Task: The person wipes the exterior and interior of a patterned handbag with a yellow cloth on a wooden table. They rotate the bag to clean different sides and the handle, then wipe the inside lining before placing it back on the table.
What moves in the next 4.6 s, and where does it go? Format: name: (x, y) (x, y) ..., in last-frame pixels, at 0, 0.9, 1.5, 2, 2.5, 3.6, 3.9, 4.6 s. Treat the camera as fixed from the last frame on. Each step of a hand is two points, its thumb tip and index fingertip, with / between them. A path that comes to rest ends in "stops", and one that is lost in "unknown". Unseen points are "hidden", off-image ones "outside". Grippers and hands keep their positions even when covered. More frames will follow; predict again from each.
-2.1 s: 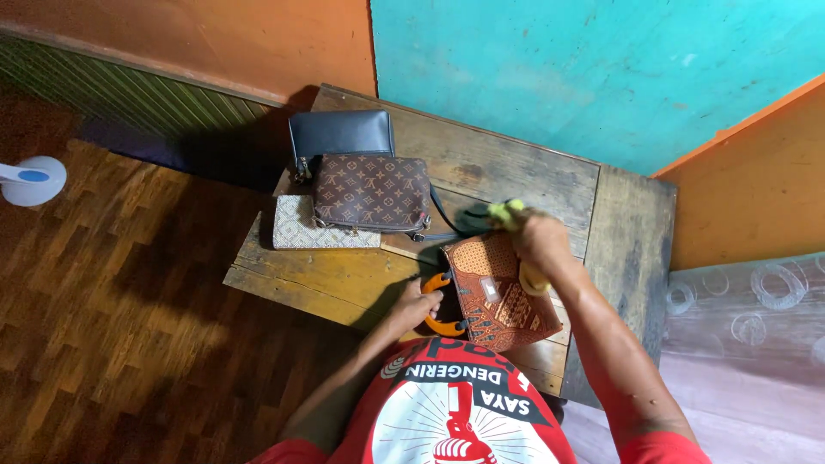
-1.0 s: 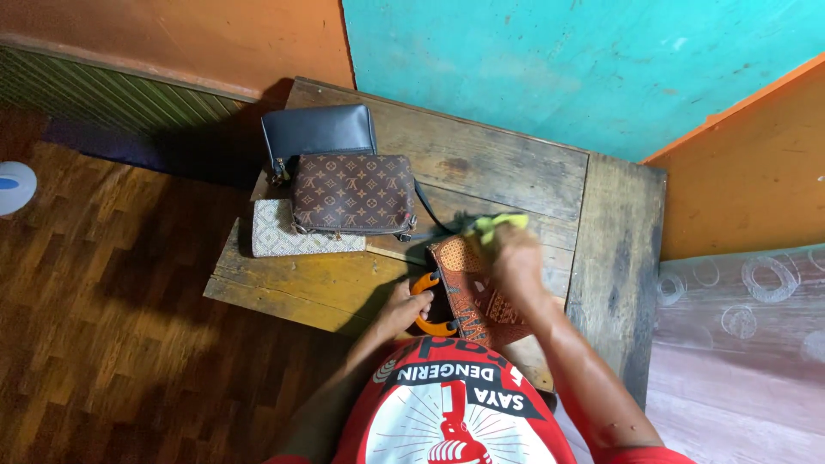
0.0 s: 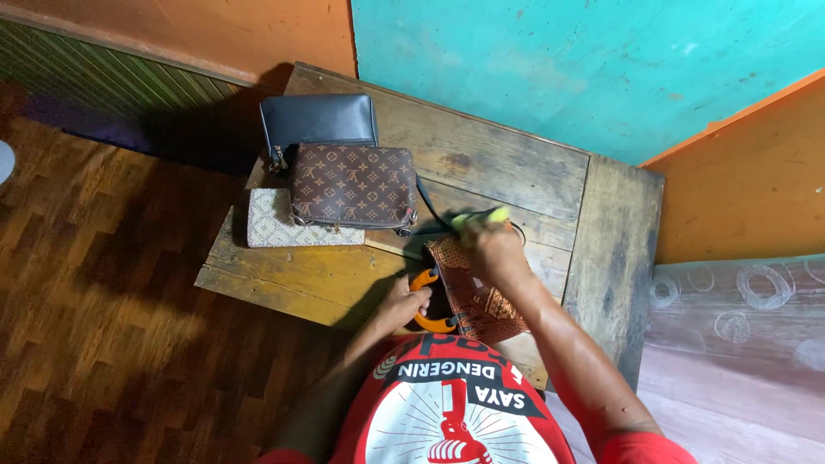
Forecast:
orange batik patterned handbag: (481, 290) (483, 284) (483, 281) (491, 280) (492, 279) (486, 281) (490, 276) (488, 271)
yellow and grey cloth: (480, 220) (498, 213) (502, 217) (460, 238) (519, 346) (511, 260) (540, 377) (470, 288)
right hand: (472, 236)/(470, 236) (493, 223)/(494, 213) (491, 236)/(491, 223) (444, 260)/(441, 238) (518, 366)/(515, 354) (501, 271)/(513, 254) (531, 387)/(541, 382) (456, 317)/(459, 293)

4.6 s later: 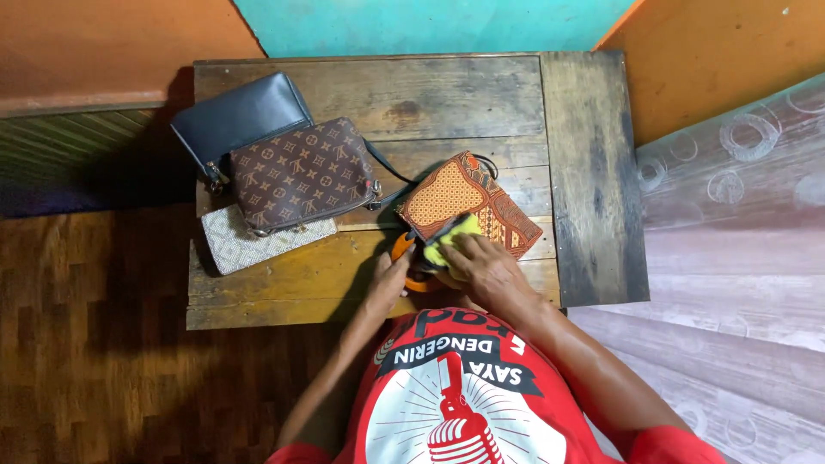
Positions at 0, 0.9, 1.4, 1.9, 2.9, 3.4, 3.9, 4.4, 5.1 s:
orange batik patterned handbag: (467, 215) (480, 226) (476, 226) (472, 229) (480, 236) (486, 232) (484, 232) (486, 231) (483, 238)
yellow and grey cloth: (451, 241) (528, 269) (524, 271) (544, 239) (472, 266) (458, 279) (469, 270) (470, 260) (477, 211)
left hand: (406, 252)/(406, 259) (458, 298)/(422, 311) (404, 258)/(392, 239) (414, 276)/(413, 267) (436, 226)/(423, 195) (439, 235)/(422, 205) (430, 229)/(421, 208) (432, 231)/(422, 209) (423, 226)/(420, 209)
right hand: (446, 274)/(442, 249) (512, 292)/(524, 262) (514, 293)/(527, 263) (532, 260)/(538, 234) (463, 289)/(466, 265) (457, 297)/(457, 277) (461, 290)/(461, 274) (469, 290)/(473, 257) (473, 230)/(477, 204)

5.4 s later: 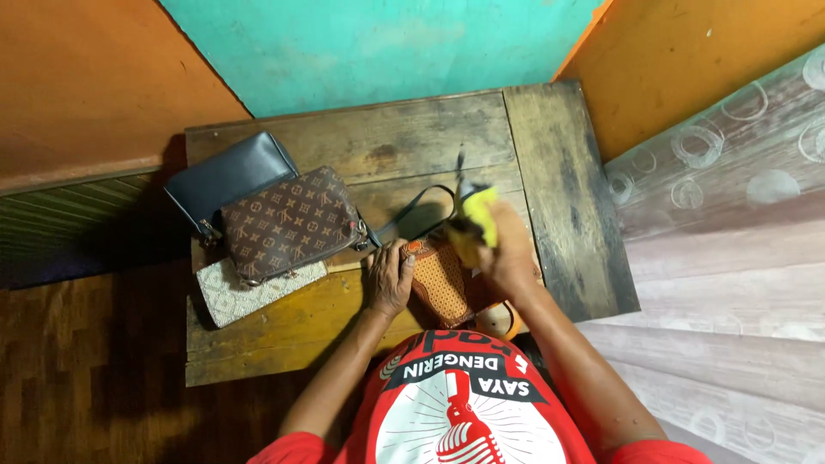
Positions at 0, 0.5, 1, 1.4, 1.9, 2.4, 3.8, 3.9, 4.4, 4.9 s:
orange batik patterned handbag: (464, 271) (466, 260) (467, 259) (475, 249) (469, 257) (474, 253) (477, 242) (474, 241) (472, 249) (464, 255)
yellow and grey cloth: (474, 217) (472, 210) (464, 214) (428, 251) (493, 191) (457, 219) (422, 250) (422, 244) (452, 217) (477, 195)
right hand: (473, 236)/(491, 205) (471, 242)/(467, 214) (468, 231)/(463, 218) (438, 262)/(434, 248) (491, 207)/(494, 188) (461, 232)/(449, 219) (432, 265)/(424, 249) (433, 261)/(423, 244) (454, 237)/(452, 219) (474, 220)/(475, 193)

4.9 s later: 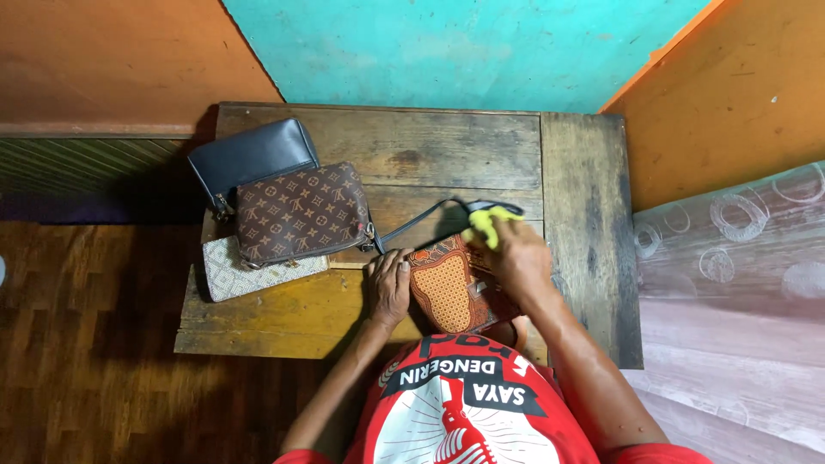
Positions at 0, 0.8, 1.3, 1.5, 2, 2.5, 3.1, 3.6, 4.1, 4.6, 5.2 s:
orange batik patterned handbag: (467, 280) (467, 278) (485, 264) (482, 268) (476, 273) (473, 276) (489, 269) (480, 273) (460, 271) (441, 264) (421, 267)
yellow and grey cloth: (491, 222) (497, 220) (417, 275) (441, 259) (468, 241) (514, 219) (566, 238) (520, 250) (464, 230) (418, 210) (398, 205)
left hand: (403, 262)/(412, 247) (405, 262)/(412, 247) (416, 265)/(415, 258) (405, 266)/(410, 256) (406, 262)/(411, 249) (407, 261)/(412, 246) (423, 258)/(410, 243) (426, 238)/(427, 226) (420, 233)/(417, 218) (394, 268)/(391, 246) (445, 309)/(382, 258)
right hand: (484, 246)/(490, 219) (492, 246)/(498, 218) (424, 303)/(416, 276) (442, 281)/(437, 260) (464, 267)/(465, 243) (506, 244)/(514, 221) (569, 229)/(560, 238) (512, 268)/(523, 231) (458, 257)/(460, 215) (419, 235)/(422, 194) (405, 224)/(407, 186)

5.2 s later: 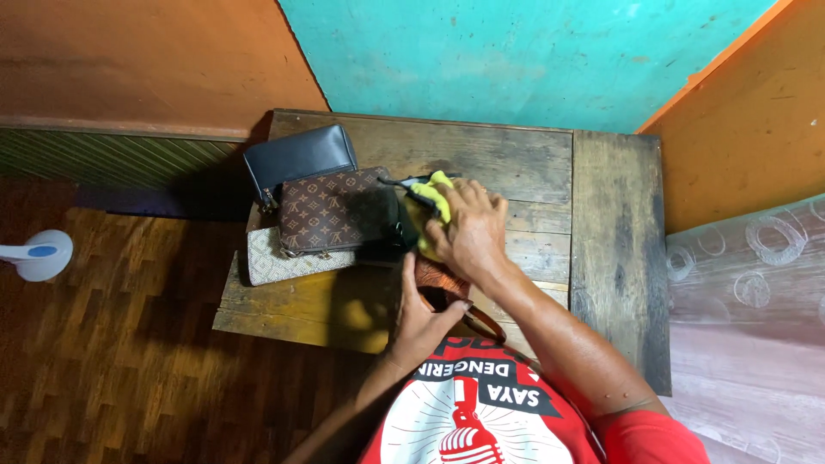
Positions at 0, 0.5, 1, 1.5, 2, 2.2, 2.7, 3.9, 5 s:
orange batik patterned handbag: (445, 264) (463, 256) (444, 260) (476, 239) (476, 235) (461, 256) (475, 261) (469, 250) (489, 257)
yellow and grey cloth: (428, 204) (467, 203) (446, 204) (426, 267) (428, 279) (494, 212) (504, 217) (537, 202) (518, 267)
left hand: (465, 305)/(409, 254) (426, 292)/(407, 272) (462, 306)/(431, 299) (451, 312)/(443, 318) (453, 302)/(436, 321) (453, 296)/(436, 317) (467, 304)/(458, 321) (448, 283)/(432, 300) (439, 292)/(432, 270)
right hand: (433, 223)/(437, 187) (471, 212)/(479, 179) (445, 221)/(455, 184) (438, 292)/(430, 254) (439, 296)/(428, 271) (489, 216)/(488, 212) (510, 240)/(516, 225) (536, 224)/(547, 201) (517, 293)/(518, 278)

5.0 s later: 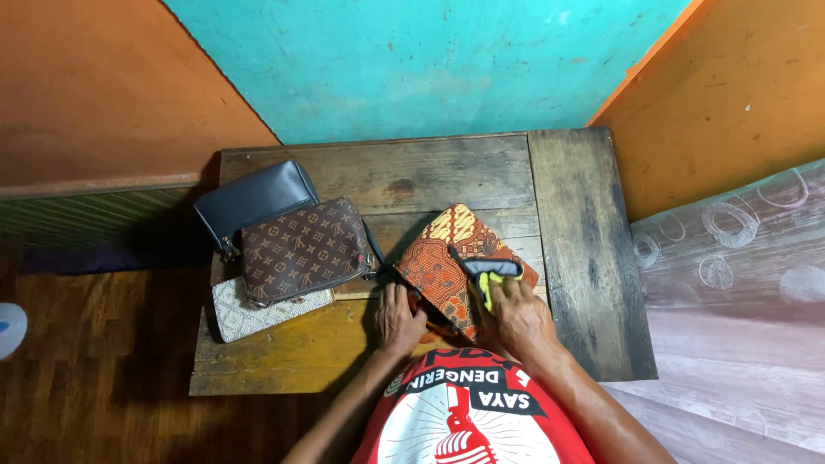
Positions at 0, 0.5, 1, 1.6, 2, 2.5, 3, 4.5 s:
orange batik patterned handbag: (462, 268) (461, 284) (464, 286) (464, 282) (460, 292) (450, 301) (450, 303) (442, 300)
yellow and grey cloth: (491, 277) (488, 245) (472, 218) (516, 268) (504, 312) (478, 328) (468, 340) (504, 328)
left hand: (418, 312)/(407, 291) (415, 309)/(410, 288) (417, 309)/(413, 285) (414, 309)/(412, 287) (404, 315)/(405, 295) (389, 326)/(389, 303) (390, 328)/(388, 304) (425, 381)/(415, 351)
right hand: (494, 304)/(492, 288) (482, 265)/(490, 238) (465, 238)/(465, 215) (503, 295)/(513, 273) (504, 337)/(506, 312) (477, 356)/(481, 330) (474, 367)/(475, 340) (493, 347)/(506, 327)

